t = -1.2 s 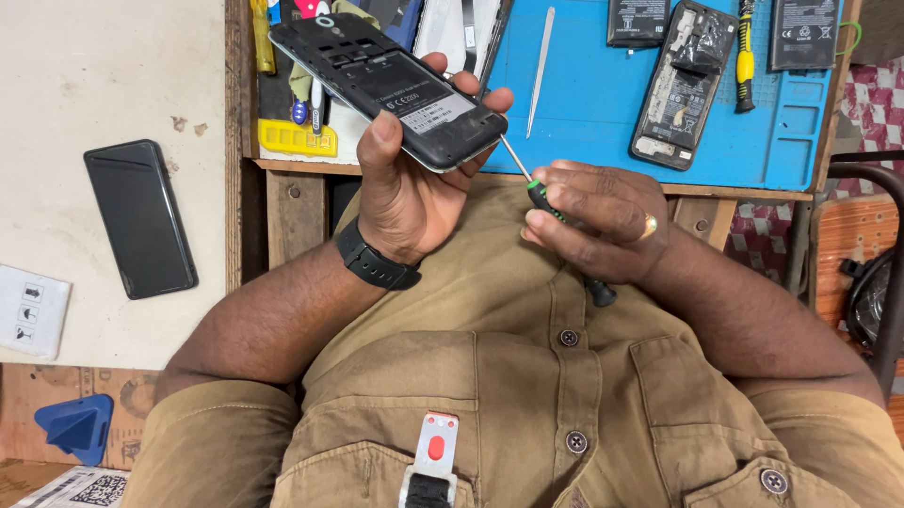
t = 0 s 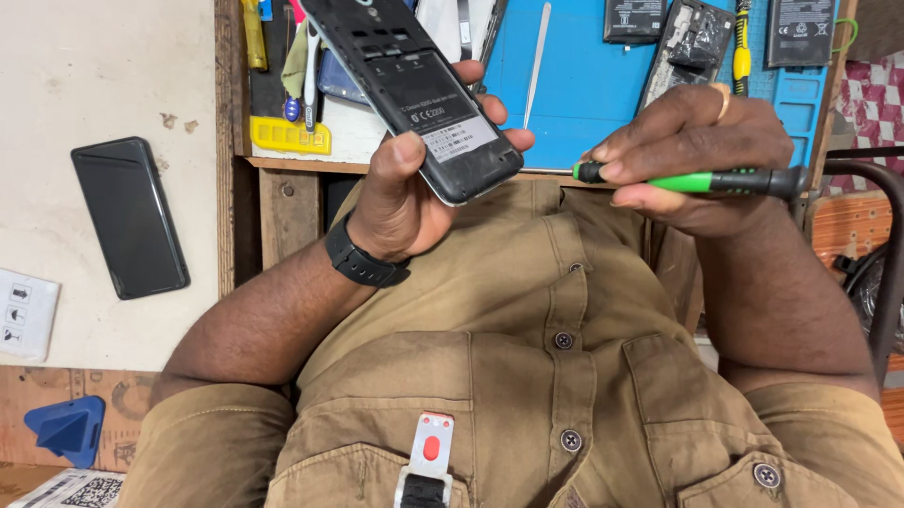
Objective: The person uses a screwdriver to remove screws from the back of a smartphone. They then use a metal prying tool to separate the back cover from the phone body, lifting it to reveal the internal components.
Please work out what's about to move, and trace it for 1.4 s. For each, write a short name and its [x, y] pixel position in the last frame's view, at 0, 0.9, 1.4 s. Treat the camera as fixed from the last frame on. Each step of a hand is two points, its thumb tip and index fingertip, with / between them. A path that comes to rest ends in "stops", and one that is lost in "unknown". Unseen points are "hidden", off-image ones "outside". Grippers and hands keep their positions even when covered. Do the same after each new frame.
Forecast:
black smartphone with exposed back and white label: [412, 87] [435, 82] [394, 80]
green and black screwdriver: [681, 181] [566, 245] [589, 252]
left hand: [407, 140]/[473, 76] [372, 81]/[498, 93] [349, 82]/[451, 67]
right hand: [614, 193]/[619, 167] [532, 252]/[542, 249] [554, 258]/[570, 241]

